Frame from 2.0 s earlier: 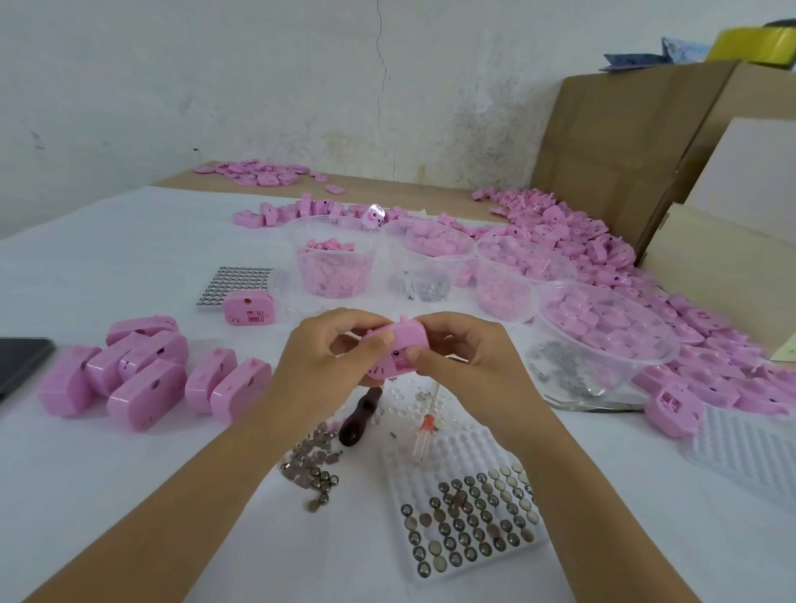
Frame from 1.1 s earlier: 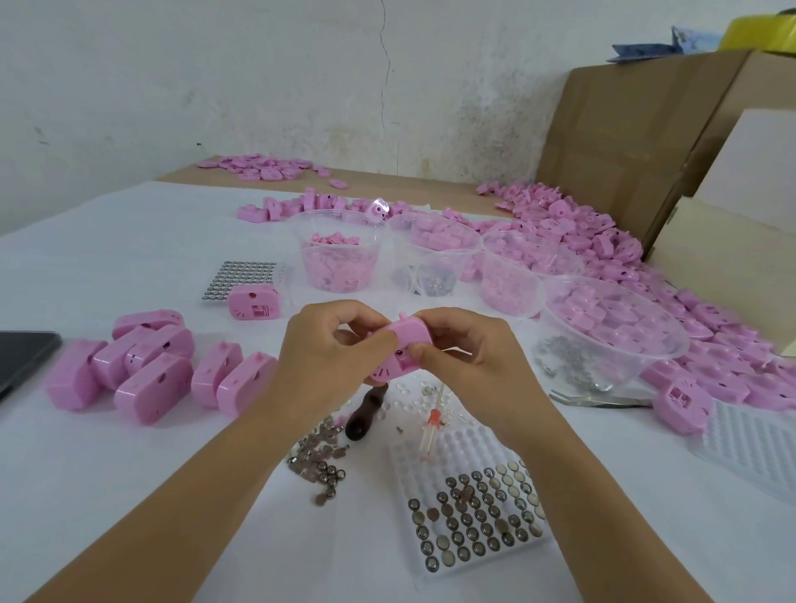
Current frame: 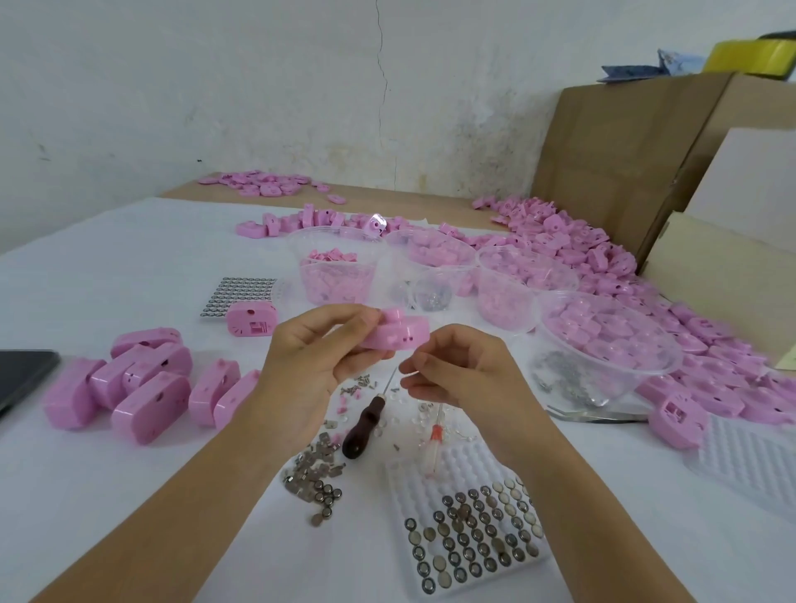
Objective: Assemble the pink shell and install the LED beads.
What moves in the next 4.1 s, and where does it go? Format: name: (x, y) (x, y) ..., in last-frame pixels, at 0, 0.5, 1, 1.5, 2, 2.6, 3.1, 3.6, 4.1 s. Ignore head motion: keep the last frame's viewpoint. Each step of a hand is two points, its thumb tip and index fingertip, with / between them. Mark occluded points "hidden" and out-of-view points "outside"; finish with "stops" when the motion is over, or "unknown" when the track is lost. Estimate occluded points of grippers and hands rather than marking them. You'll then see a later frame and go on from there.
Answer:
pink plastic toy camera shell: (396, 331) (402, 336) (406, 344) (403, 356) (400, 351) (394, 360) (391, 352) (366, 339) (375, 329)
left hand: (369, 319)/(388, 312) (400, 351)/(393, 306) (406, 357)/(398, 308) (411, 376)/(406, 326) (412, 363)/(400, 317) (413, 380)/(400, 329) (413, 363)/(396, 325) (375, 323)/(379, 302) (389, 332)/(374, 296)
right hand: (413, 360)/(413, 360) (429, 337)/(422, 329) (416, 351)/(434, 338) (400, 366)/(404, 335) (417, 361)/(401, 326) (392, 365)/(397, 349) (410, 346)/(393, 332) (419, 381)/(414, 390) (384, 407)/(365, 406)

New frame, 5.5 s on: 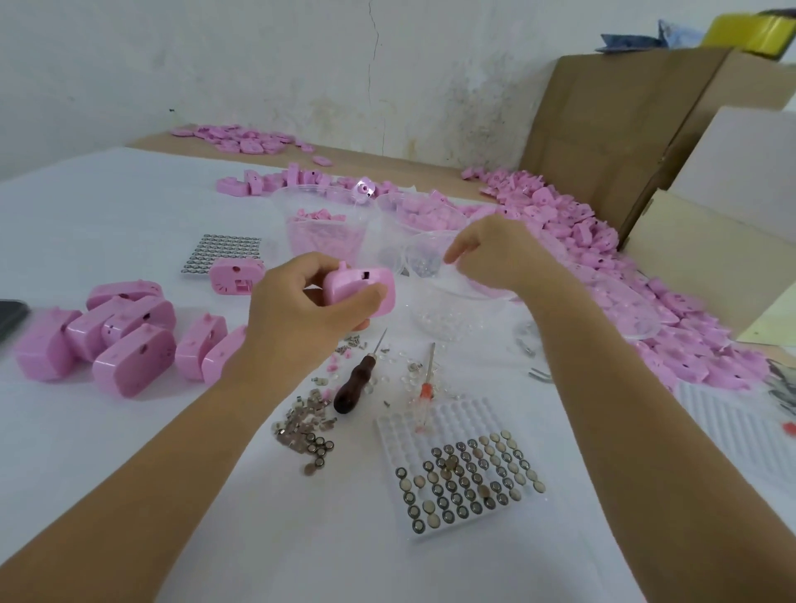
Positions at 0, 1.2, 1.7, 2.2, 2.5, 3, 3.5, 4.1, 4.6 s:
pink plastic toy camera shell: (361, 290) (382, 307) (382, 304) (406, 365) (401, 361) (399, 364) (387, 347) (381, 331) (383, 331)
white tray of button batteries: (458, 465) (458, 465) (458, 465) (458, 465) (458, 465) (458, 465) (458, 465) (500, 463) (509, 459)
bunch of clear LED beads: hidden hidden hidden hidden hidden (395, 258) (415, 433) (401, 455) (398, 455)
left hand: (377, 288)/(358, 279) (403, 309)/(380, 294) (421, 311)/(381, 292) (425, 373)/(421, 356) (420, 370)/(410, 351) (422, 373)/(408, 354) (422, 362)/(394, 338) (407, 337)/(387, 315) (410, 337)/(388, 313)
right hand: (470, 257)/(444, 259) (570, 272)/(568, 280) (460, 204)/(443, 203) (325, 296)/(311, 293) (332, 286)/(317, 295) (394, 259)/(384, 249) (415, 431)/(393, 417) (395, 452)/(380, 447) (391, 440)/(367, 441)

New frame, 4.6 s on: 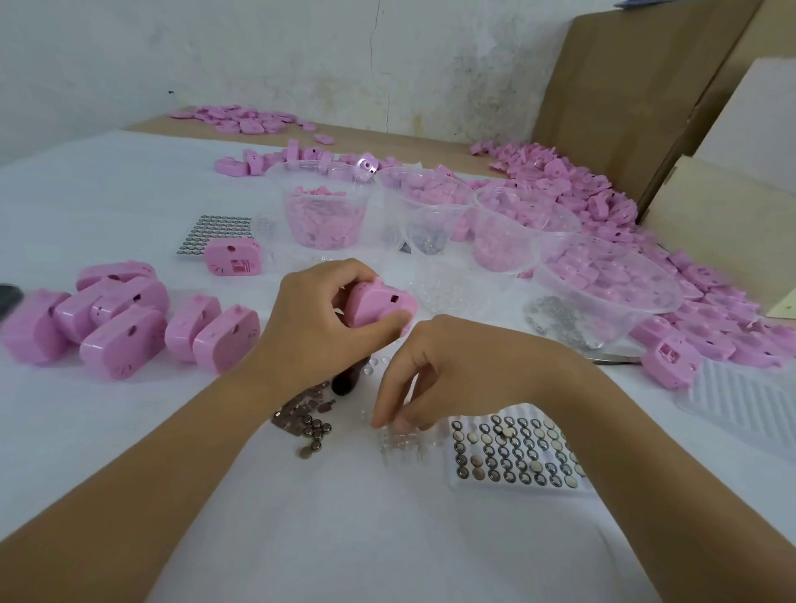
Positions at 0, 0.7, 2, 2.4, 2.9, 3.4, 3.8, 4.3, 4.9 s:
pink plastic toy camera shell: (381, 307) (383, 318) (387, 375) (386, 378) (384, 374) (389, 352) (391, 317) (361, 303) (396, 291)
single clear LED bead with wire legs: hidden (420, 352) (424, 319) (425, 316) (424, 312) (431, 299) (443, 283) (421, 285) (419, 276)
left hand: (409, 314)/(386, 289) (387, 311)/(411, 283) (444, 325)/(459, 347) (439, 323)/(437, 355) (423, 315)/(454, 338) (436, 346)/(442, 336) (425, 339)/(417, 300) (365, 260)/(405, 299) (374, 262)/(436, 267)
right hand: (391, 422)/(365, 424) (425, 359)/(422, 352) (424, 301)/(413, 297) (477, 238)/(395, 261) (432, 313)/(413, 305) (443, 294)/(433, 290) (446, 275)/(448, 278) (420, 281)/(426, 280) (418, 276)/(420, 274)

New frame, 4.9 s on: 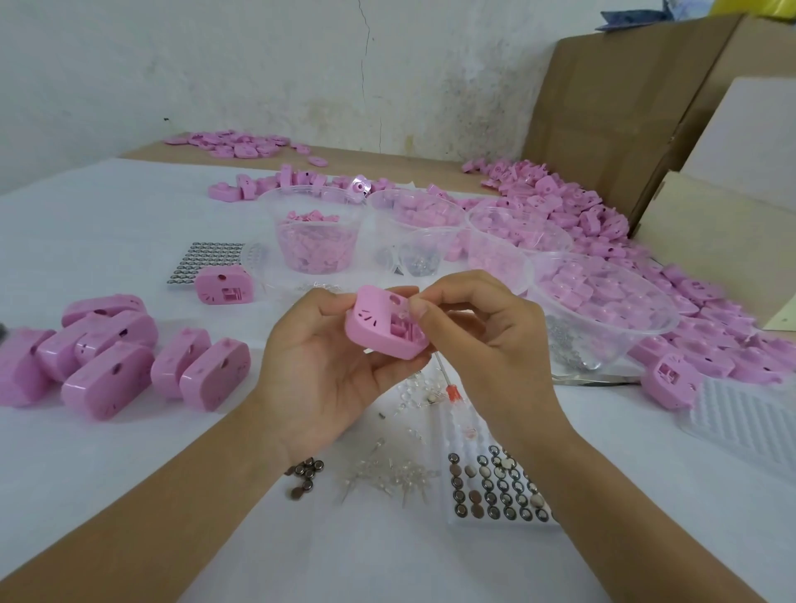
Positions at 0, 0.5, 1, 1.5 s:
pink plastic toy camera shell: (387, 322) (396, 337) (412, 354) (412, 357)
left hand: (363, 294)/(427, 296) (402, 341)/(429, 323) (437, 364)/(453, 356) (425, 357)/(453, 357)
right hand: (408, 307)/(410, 306) (413, 307)/(398, 314) (483, 256)/(400, 281) (470, 266)/(388, 293)

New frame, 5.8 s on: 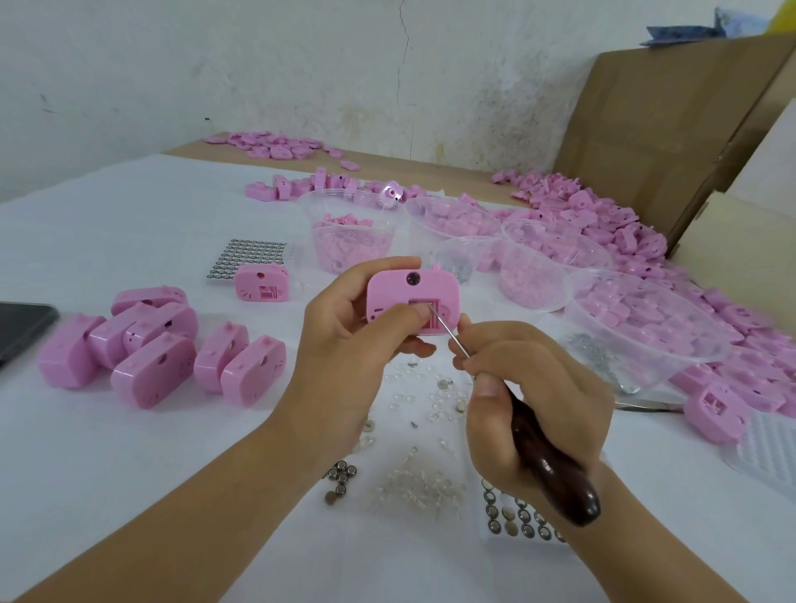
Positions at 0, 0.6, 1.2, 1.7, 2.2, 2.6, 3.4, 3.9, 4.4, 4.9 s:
pink plastic toy camera shell: (413, 300) (410, 297) (410, 302) (414, 310) (423, 324) (425, 326) (421, 315) (421, 314) (424, 317) (419, 308)
awl with dark wooden handle: hidden hidden hidden (592, 409) (613, 391) (617, 388) (629, 405) (611, 403) (617, 405) (609, 410)
left hand: (428, 306)/(431, 264) (411, 307)/(429, 262) (411, 312)/(427, 268) (421, 324)/(425, 277) (427, 337)/(433, 289) (426, 338)/(435, 293) (423, 326)/(429, 284) (424, 326)/(430, 282) (420, 331)/(433, 285) (425, 319)/(426, 273)

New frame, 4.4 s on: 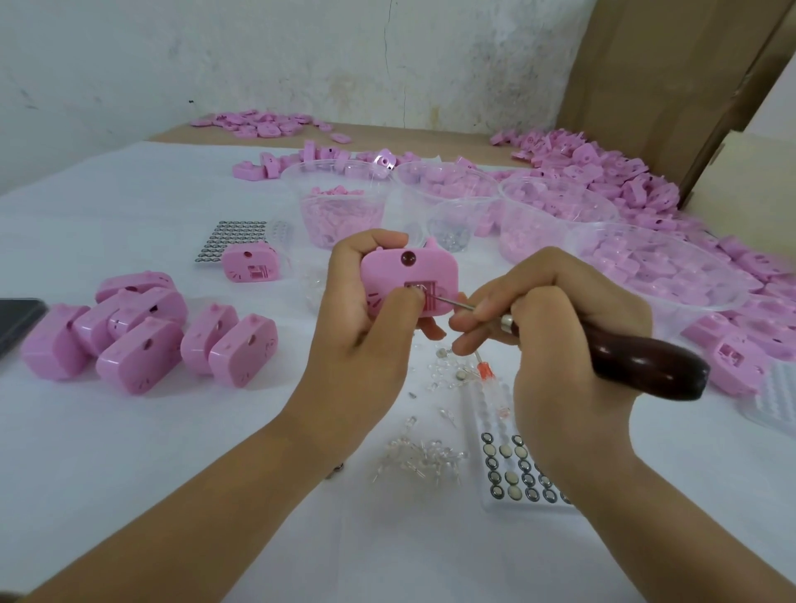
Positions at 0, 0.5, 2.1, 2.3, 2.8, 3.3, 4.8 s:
pink plastic toy camera shell: (409, 281) (403, 271) (409, 273) (413, 274) (420, 279) (424, 283) (433, 387)
awl with dark wooden handle: (618, 357) (609, 363) (653, 353) (539, 315) (557, 314) (568, 306) (560, 347)
left hand: (407, 296)/(416, 245) (411, 283)/(407, 233) (415, 288)/(413, 235) (410, 260)/(418, 243) (424, 271)/(438, 250) (436, 270)/(444, 260) (457, 425)/(446, 385)
right hand: (514, 313)/(481, 334) (509, 304)/(476, 314) (524, 198)/(493, 240) (425, 306)/(460, 280) (446, 299)/(479, 270) (451, 298)/(484, 271) (503, 358)/(499, 376)

